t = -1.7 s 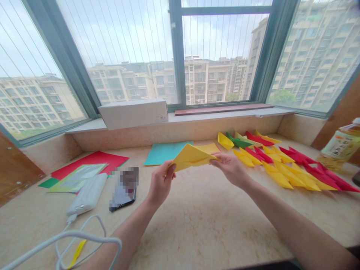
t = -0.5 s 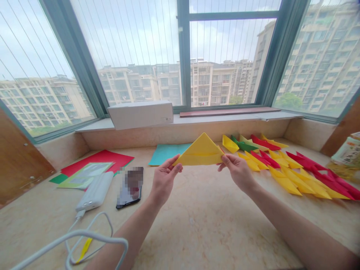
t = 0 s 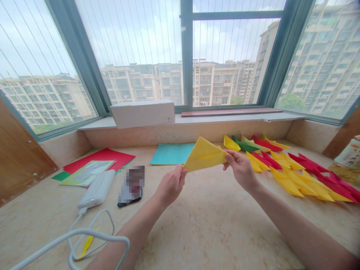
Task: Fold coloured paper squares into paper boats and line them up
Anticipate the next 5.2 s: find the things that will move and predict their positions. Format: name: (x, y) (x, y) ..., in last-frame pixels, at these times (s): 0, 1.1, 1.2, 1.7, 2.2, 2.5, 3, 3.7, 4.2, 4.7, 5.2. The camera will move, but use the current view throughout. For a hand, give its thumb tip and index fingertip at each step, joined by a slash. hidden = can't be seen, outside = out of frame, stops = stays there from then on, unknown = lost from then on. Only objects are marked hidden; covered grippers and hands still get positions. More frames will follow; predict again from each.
yellow folded paper boat: (203, 154) (200, 155) (199, 155) (191, 161) (195, 160) (195, 163) (201, 168) (208, 171) (206, 177) (204, 179) (202, 187)
left hand: (186, 171)/(185, 180) (189, 173)/(189, 182) (192, 173)/(194, 182) (207, 185)/(212, 185) (202, 178)/(199, 191) (190, 171)/(198, 185) (205, 182)/(195, 193) (200, 175)/(195, 183) (195, 172)/(195, 179) (192, 171)/(191, 180) (191, 173)/(189, 179)
right hand: (226, 154)/(222, 153) (221, 162)/(216, 154) (217, 166)/(213, 157) (204, 188)/(193, 171) (215, 167)/(206, 167) (213, 167)/(207, 181) (214, 167)/(214, 179) (221, 159)/(208, 162) (221, 167)/(208, 178) (218, 170)/(204, 171) (209, 176)/(200, 181)

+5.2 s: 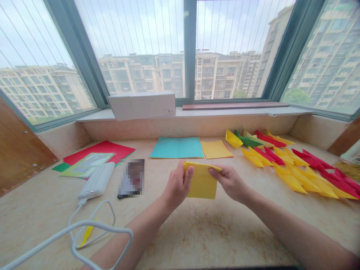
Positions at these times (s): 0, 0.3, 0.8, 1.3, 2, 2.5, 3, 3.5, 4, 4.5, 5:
yellow folded paper boat: (202, 181) (203, 188) (204, 173) (205, 172) (207, 178) (207, 168) (206, 166) (207, 162) (206, 160) (209, 160) (211, 167)
left hand: (191, 167)/(190, 173) (198, 171)/(195, 177) (196, 166)/(193, 158) (197, 173)/(197, 156) (199, 183)/(206, 178) (197, 175)/(203, 166) (200, 180)/(203, 163) (200, 173)/(200, 164) (200, 173)/(198, 165) (200, 176)/(202, 175) (197, 170)/(204, 167)
right hand: (210, 170)/(200, 175) (212, 173)/(202, 181) (212, 168)/(204, 155) (214, 169)/(207, 153) (219, 180)/(212, 181) (218, 175)/(225, 182) (223, 156)/(210, 149) (219, 160)/(208, 158) (213, 172)/(206, 170) (211, 177)/(209, 183) (215, 173)/(214, 179)

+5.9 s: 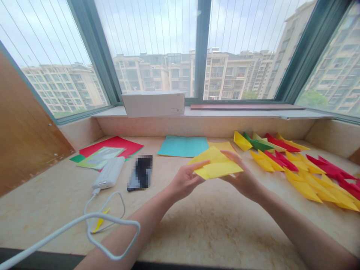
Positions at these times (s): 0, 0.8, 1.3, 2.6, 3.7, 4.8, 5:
yellow folded paper boat: (215, 164) (212, 156) (210, 165) (213, 176) (213, 176) (209, 171) (207, 171)
left hand: (210, 176)/(212, 162) (204, 168)/(204, 165) (207, 169)/(207, 163) (204, 165)/(199, 154) (216, 185)/(219, 165) (213, 175)/(207, 158) (212, 173)/(212, 167)
right hand: (218, 176)/(220, 152) (225, 163)/(225, 173) (219, 165)/(223, 147) (222, 168)/(220, 191) (214, 174)/(213, 174) (219, 176)/(214, 175) (215, 174)/(214, 161)

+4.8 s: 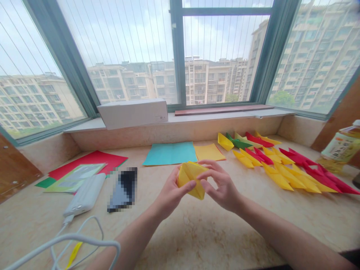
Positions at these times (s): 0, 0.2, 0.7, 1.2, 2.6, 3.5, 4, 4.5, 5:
yellow folded paper boat: (192, 178) (191, 178) (197, 187) (197, 179) (191, 179) (211, 177) (201, 204) (206, 193) (200, 185)
left hand: (196, 182)/(191, 165) (195, 180)/(196, 173) (199, 186)/(196, 182) (191, 176)/(187, 170) (190, 178)/(182, 166) (205, 199)/(207, 186) (210, 198)/(209, 208) (209, 193)/(213, 200) (202, 183)/(206, 192)
right hand: (202, 182)/(198, 181) (198, 181)/(197, 167) (197, 179)/(194, 179) (208, 168)/(205, 166) (207, 184)/(207, 177) (226, 152)/(226, 151) (207, 170)/(205, 167) (209, 164)/(208, 161) (203, 174)/(210, 190)

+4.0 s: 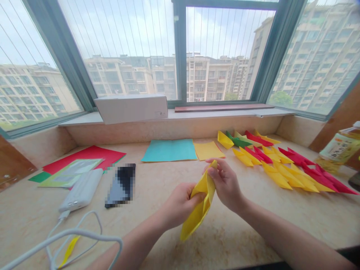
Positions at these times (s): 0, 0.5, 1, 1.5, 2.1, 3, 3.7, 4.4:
yellow folded paper boat: (201, 201) (206, 190) (200, 182) (200, 178) (205, 175) (207, 177) (195, 183) (197, 194)
left hand: (210, 195)/(209, 205) (210, 190)/(213, 197) (203, 180)/(206, 189) (206, 189)/(209, 200) (208, 194)/(206, 204) (208, 194)/(209, 203) (197, 176)/(203, 169) (194, 175)/(193, 184)
right hand: (208, 168)/(206, 164) (210, 162)/(209, 158) (204, 171)/(210, 188) (208, 168)/(208, 189) (213, 161)/(206, 167) (213, 161)/(207, 164) (201, 170)/(192, 162) (199, 175)/(188, 169)

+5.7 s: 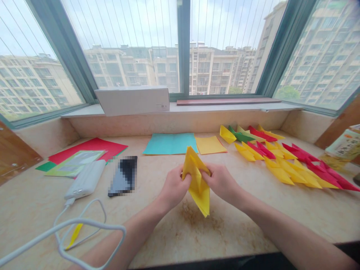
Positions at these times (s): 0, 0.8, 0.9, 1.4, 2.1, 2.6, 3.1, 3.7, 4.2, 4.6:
yellow folded paper boat: (196, 180) (184, 163) (179, 159) (200, 140) (235, 130) (237, 128) (234, 129) (222, 136) (220, 140) (217, 138)
flat yellow paper sheet: (210, 145) (210, 145) (210, 145) (210, 145) (213, 142) (210, 141) (213, 142) (213, 150) (220, 172) (219, 182)
small red paper sheet: hidden hidden hidden hidden hidden (216, 148) hidden hidden (219, 155) (222, 159)
left hand: (190, 176)/(194, 175) (184, 164)/(185, 164) (180, 160)/(180, 160) (179, 155)/(183, 153) (208, 153)/(204, 149) (208, 154)/(207, 150) (211, 154)/(209, 150) (214, 155)/(209, 158) (211, 183)/(211, 183) (221, 166)/(217, 164)
right hand: (201, 172)/(198, 178) (199, 171)/(196, 155) (194, 186)/(188, 167) (207, 158)/(206, 160) (237, 137)/(235, 138) (241, 135)/(238, 136) (239, 136)/(236, 136) (228, 144)/(226, 143) (225, 149)/(223, 149) (223, 148)/(221, 148)

